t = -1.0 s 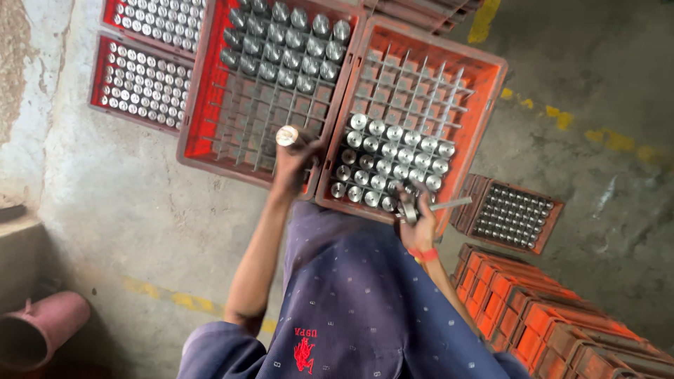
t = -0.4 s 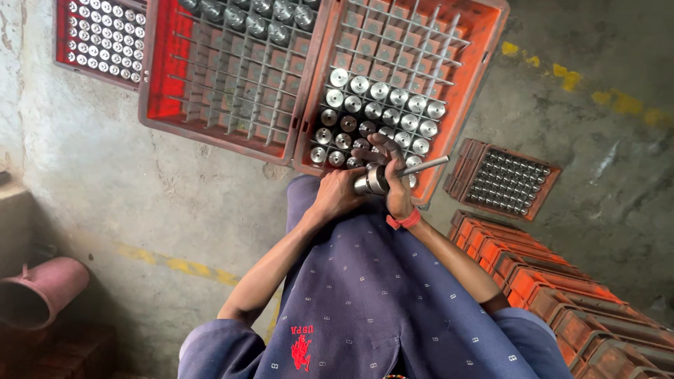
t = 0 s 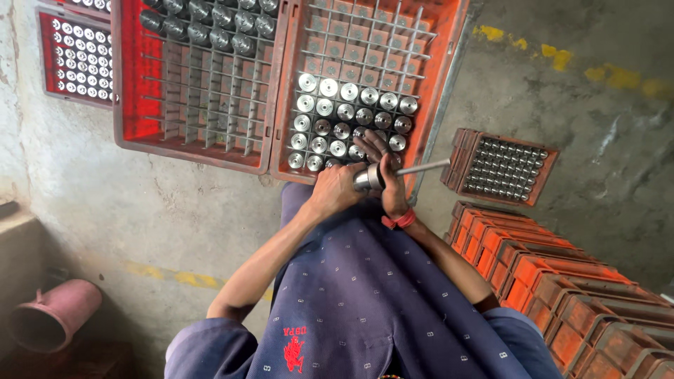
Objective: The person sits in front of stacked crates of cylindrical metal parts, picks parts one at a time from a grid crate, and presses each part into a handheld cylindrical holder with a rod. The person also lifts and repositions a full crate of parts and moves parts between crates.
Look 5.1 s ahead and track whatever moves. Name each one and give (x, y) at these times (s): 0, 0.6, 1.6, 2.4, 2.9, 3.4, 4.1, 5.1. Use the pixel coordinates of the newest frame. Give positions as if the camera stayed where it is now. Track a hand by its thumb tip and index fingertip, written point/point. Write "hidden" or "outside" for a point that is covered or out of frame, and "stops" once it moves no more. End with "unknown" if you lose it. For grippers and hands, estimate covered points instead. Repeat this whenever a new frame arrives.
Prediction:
round steel holder with rod: (380, 176) (436, 160) (387, 169) (363, 177) (412, 141) (406, 162) (373, 162) (419, 146)
cylindrical metal part: (361, 180) (312, 66) (312, 60) stops
cylindrical metal part: (243, 44) (243, 44) (221, 93) (343, 184) (316, 43) (309, 39) stops
cylindrical metal part: (220, 39) (220, 39) (220, 39) (220, 39) (220, 39) (224, 39) (219, 99) (322, 105)
left hand: (368, 192)/(367, 170) (305, 79)/(319, 65) (255, 101)/(249, 86) (350, 192)/(349, 173) (320, 57)/(310, 20) (251, 50)/(244, 38) (260, 104)/(247, 94) (332, 120)/(326, 85)
right hand: (388, 158)/(369, 137) (454, 143)/(438, 133) (369, 172)/(376, 153) (354, 197)/(355, 159) (403, 151)/(415, 128) (396, 169)/(409, 148) (366, 171)/(375, 152) (409, 157)/(420, 140)

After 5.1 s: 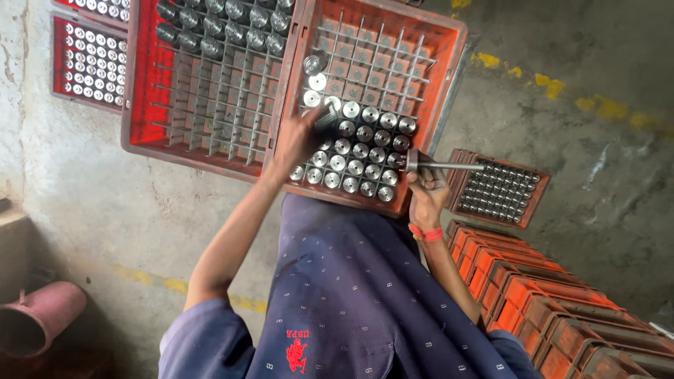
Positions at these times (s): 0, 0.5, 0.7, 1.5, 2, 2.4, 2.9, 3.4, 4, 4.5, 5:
round steel holder with rod: (416, 164) (400, 171) (403, 172) (368, 171) (360, 188) (399, 171) (409, 172) (404, 179) (369, 174) (354, 184) (421, 157)
cylindrical metal part: (325, 121) (324, 32) stops
cylindrical metal part: (212, 48) (212, 48) (212, 48) (238, 110) (339, 194) (346, 169) (327, 9) (331, 13) stops
cylindrical metal part: (189, 41) (189, 41) (189, 41) (189, 41) (189, 41) (189, 41) (189, 41) (189, 41) (232, 112) (334, 190) (327, 117)
left hand: (333, 135)/(329, 102) (332, 39)/(336, 22) (305, 56)/(312, 35) (273, 111)/(264, 116) (349, 203)/(346, 185) (349, 181)/(350, 152) (317, 42)/(338, 7) (212, 50)/(183, 22) (263, 123)/(255, 111) (337, 198)/(337, 181) (326, 130)/(328, 102)
right hand: (406, 174)/(417, 158) (394, 181)/(403, 164) (397, 182)/(406, 166) (361, 181)/(370, 163) (355, 203)/(362, 177) (392, 185)/(401, 164) (402, 181)/(411, 164) (398, 187)/(408, 171) (363, 184)/(371, 163) (351, 198)/(356, 172) (410, 170)/(424, 151)

